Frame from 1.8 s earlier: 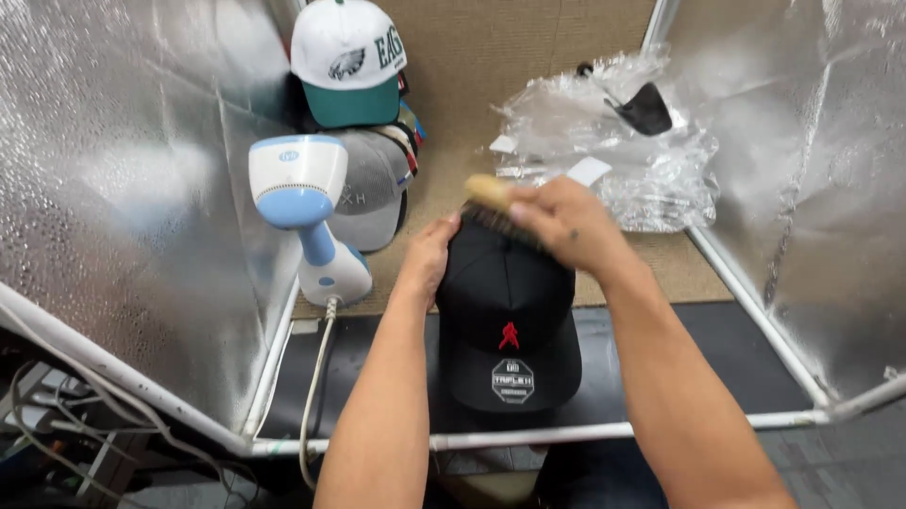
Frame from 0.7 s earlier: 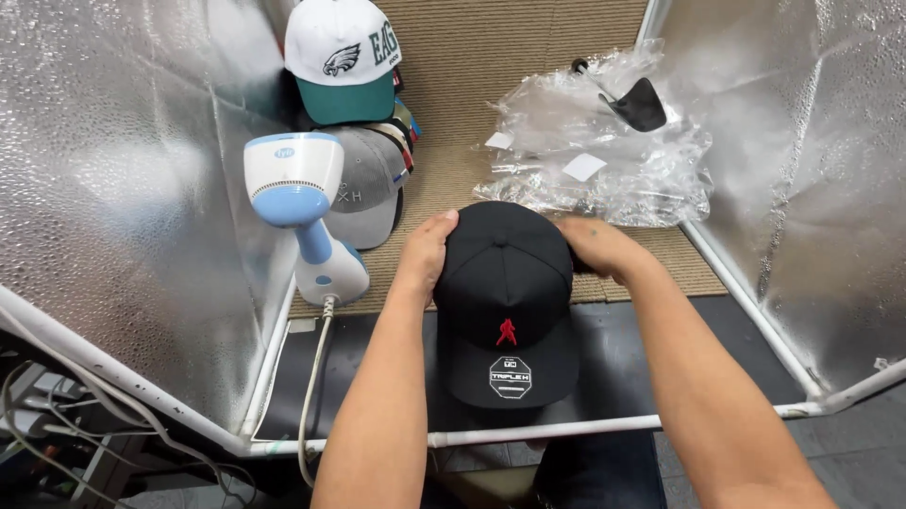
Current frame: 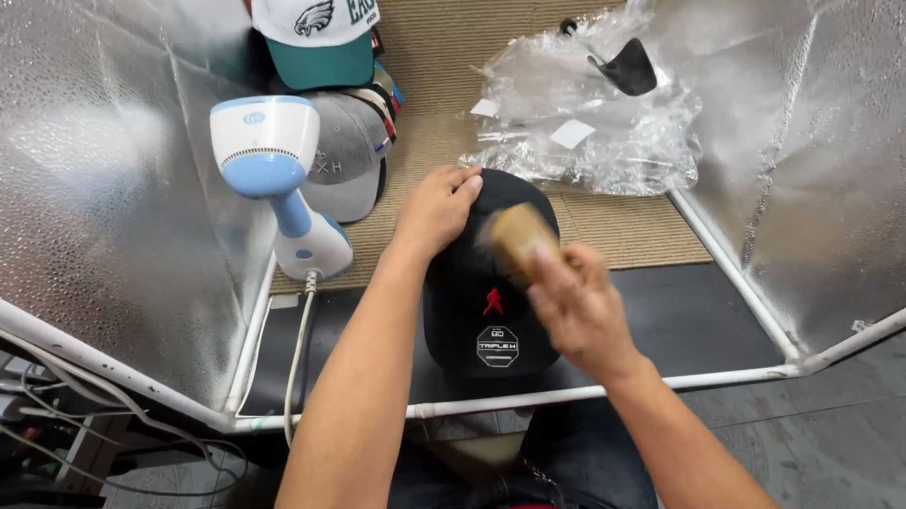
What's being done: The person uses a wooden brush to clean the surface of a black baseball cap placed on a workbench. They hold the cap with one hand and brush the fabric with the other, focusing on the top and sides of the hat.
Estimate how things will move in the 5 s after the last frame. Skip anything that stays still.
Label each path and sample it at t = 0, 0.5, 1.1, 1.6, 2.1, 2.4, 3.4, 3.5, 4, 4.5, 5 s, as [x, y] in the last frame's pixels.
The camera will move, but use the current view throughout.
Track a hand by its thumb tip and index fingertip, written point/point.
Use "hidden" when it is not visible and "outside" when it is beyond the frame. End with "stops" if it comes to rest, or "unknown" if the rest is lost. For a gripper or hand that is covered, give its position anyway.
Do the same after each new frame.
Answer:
wooden bristle brush: [524, 250] [464, 329] [575, 325] [608, 298] [614, 294] [612, 300] [451, 338] [459, 377] [525, 369] [562, 327] [623, 287]
right hand: [542, 289]/[536, 279] [474, 360]/[469, 332] [599, 361]/[587, 328] [622, 331]/[620, 305] [623, 330]/[629, 303] [613, 331]/[617, 308] [456, 372]/[462, 354] [474, 402]/[471, 385] [558, 398]/[540, 368] [586, 360]/[579, 332] [631, 312]/[634, 294]

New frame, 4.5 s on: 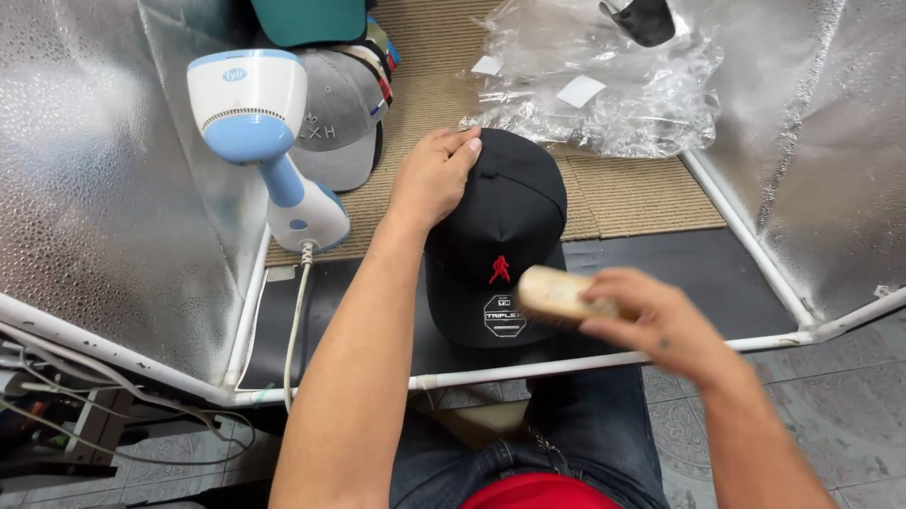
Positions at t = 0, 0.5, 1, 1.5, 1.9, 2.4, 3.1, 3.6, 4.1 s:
wooden bristle brush: [566, 297] [631, 254] [566, 317] [443, 325] [465, 326] [587, 282] [521, 257] [547, 175] [490, 285]
right hand: [591, 330]/[584, 301] [638, 280]/[641, 261] [585, 350]/[580, 321] [455, 354]/[456, 336] [475, 351]/[471, 333] [597, 315]/[597, 273] [543, 275]/[539, 250] [556, 215]/[569, 178] [514, 312]/[507, 292]

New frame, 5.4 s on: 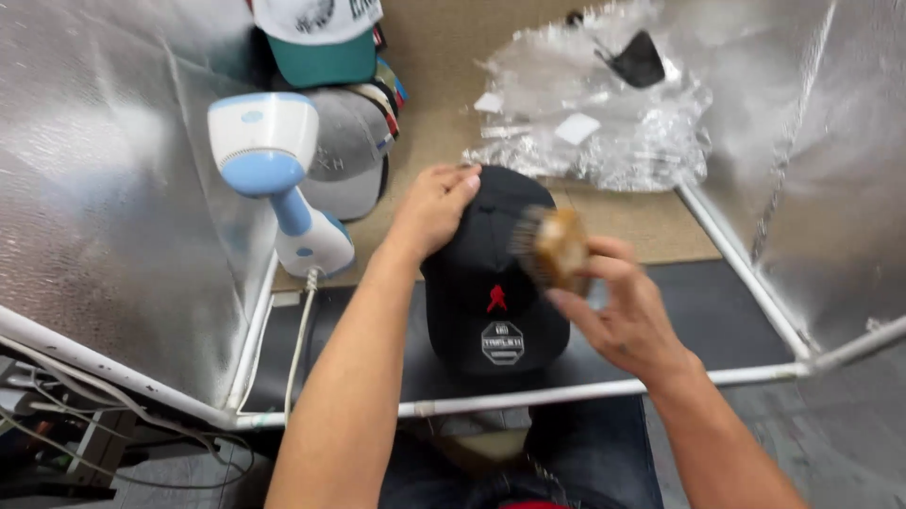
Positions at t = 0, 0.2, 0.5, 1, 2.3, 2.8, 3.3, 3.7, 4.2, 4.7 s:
wooden bristle brush: [553, 249] [572, 202] [503, 205] [508, 186] [529, 163] [506, 157] [482, 181] [479, 182] [487, 193] [574, 223]
left hand: [476, 175]/[482, 166] [475, 176]/[479, 167] [456, 177]/[465, 162] [443, 178]/[442, 169] [449, 180]/[449, 167] [448, 181]/[447, 169] [446, 182]/[448, 167] [441, 184]/[448, 169] [446, 176]/[445, 165] [446, 177]/[447, 167]
right hand: [553, 295]/[576, 269] [578, 226]/[589, 202] [518, 237]/[512, 204] [531, 207]/[527, 181] [535, 176]/[529, 174] [514, 150]/[509, 140] [503, 192]/[492, 171] [498, 188]/[480, 168] [513, 211]/[501, 178] [586, 229]/[590, 208]

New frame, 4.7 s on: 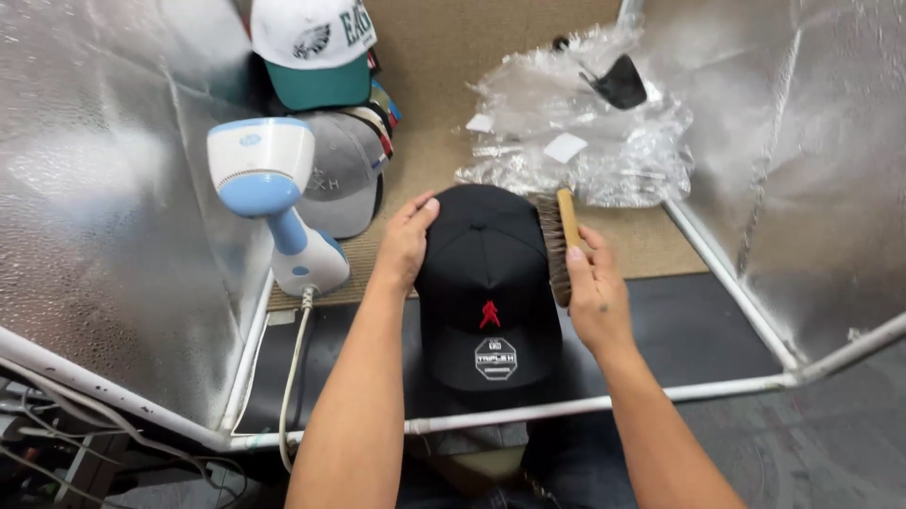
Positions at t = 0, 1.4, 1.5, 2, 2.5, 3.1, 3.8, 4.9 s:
wooden bristle brush: [561, 243] [570, 229] [539, 208] [546, 197] [520, 166] [461, 192] [530, 222] [462, 213]
right hand: [571, 249]/[575, 229] [573, 234]/[582, 221] [553, 230]/[557, 204] [554, 197]/[560, 203] [536, 168]/[536, 165] [481, 191]/[465, 180] [546, 231]/[545, 201] [481, 212]/[470, 196]

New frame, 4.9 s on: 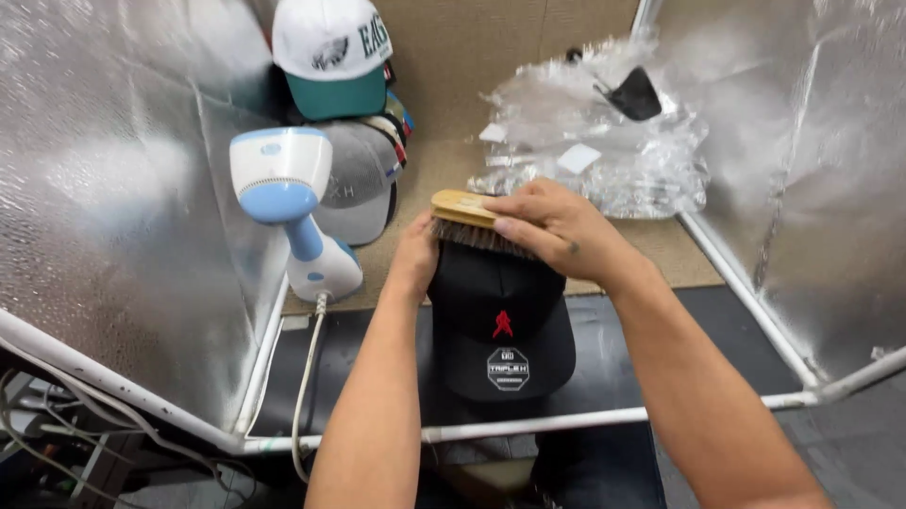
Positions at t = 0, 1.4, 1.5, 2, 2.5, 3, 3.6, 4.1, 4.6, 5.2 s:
black baseball cap with red embroidery: [501, 296] [500, 295] [500, 293] [484, 282] [481, 292] [489, 288] stops
wooden bristle brush: [478, 222] [496, 189] [526, 197] [571, 249] [530, 250] [581, 268] [502, 340] [507, 333] [557, 293] [530, 323]
left hand: [448, 207]/[457, 196] [536, 285]/[489, 257] [534, 283]/[483, 256] [452, 245]/[440, 207] [483, 209]/[472, 201] stops
right hand: [497, 221]/[486, 206] [499, 188]/[493, 174] [519, 197]/[520, 198] [588, 248]/[585, 240] [552, 283]/[552, 238] [576, 287]/[613, 253] [510, 374]/[507, 349] [529, 365]/[523, 336] [563, 333]/[580, 298] [542, 365]/[554, 325]

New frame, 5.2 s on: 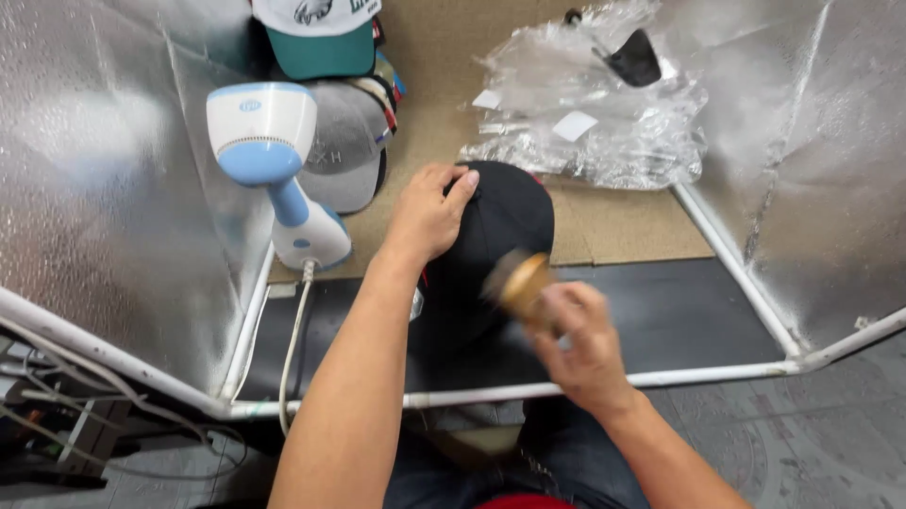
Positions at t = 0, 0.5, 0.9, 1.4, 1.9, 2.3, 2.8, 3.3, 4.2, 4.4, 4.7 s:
wooden bristle brush: [522, 288] [573, 228] [580, 262] [560, 263] [489, 314] [497, 299] [573, 248] [600, 244] [556, 289] [583, 270] [562, 282]
left hand: [473, 172]/[466, 172] [455, 203]/[431, 190] [457, 190]/[451, 169] [489, 173]/[472, 167] [496, 181]/[473, 169] stops
right hand: [534, 331]/[546, 290] [581, 228]/[583, 217] [584, 272]/[607, 247] [554, 299]/[589, 254] [510, 341]/[507, 312] [517, 328]/[519, 295] [572, 274]/[601, 231] [584, 268]/[626, 228] [578, 285]/[562, 269] [581, 288]/[595, 246] [572, 286]/[566, 260]

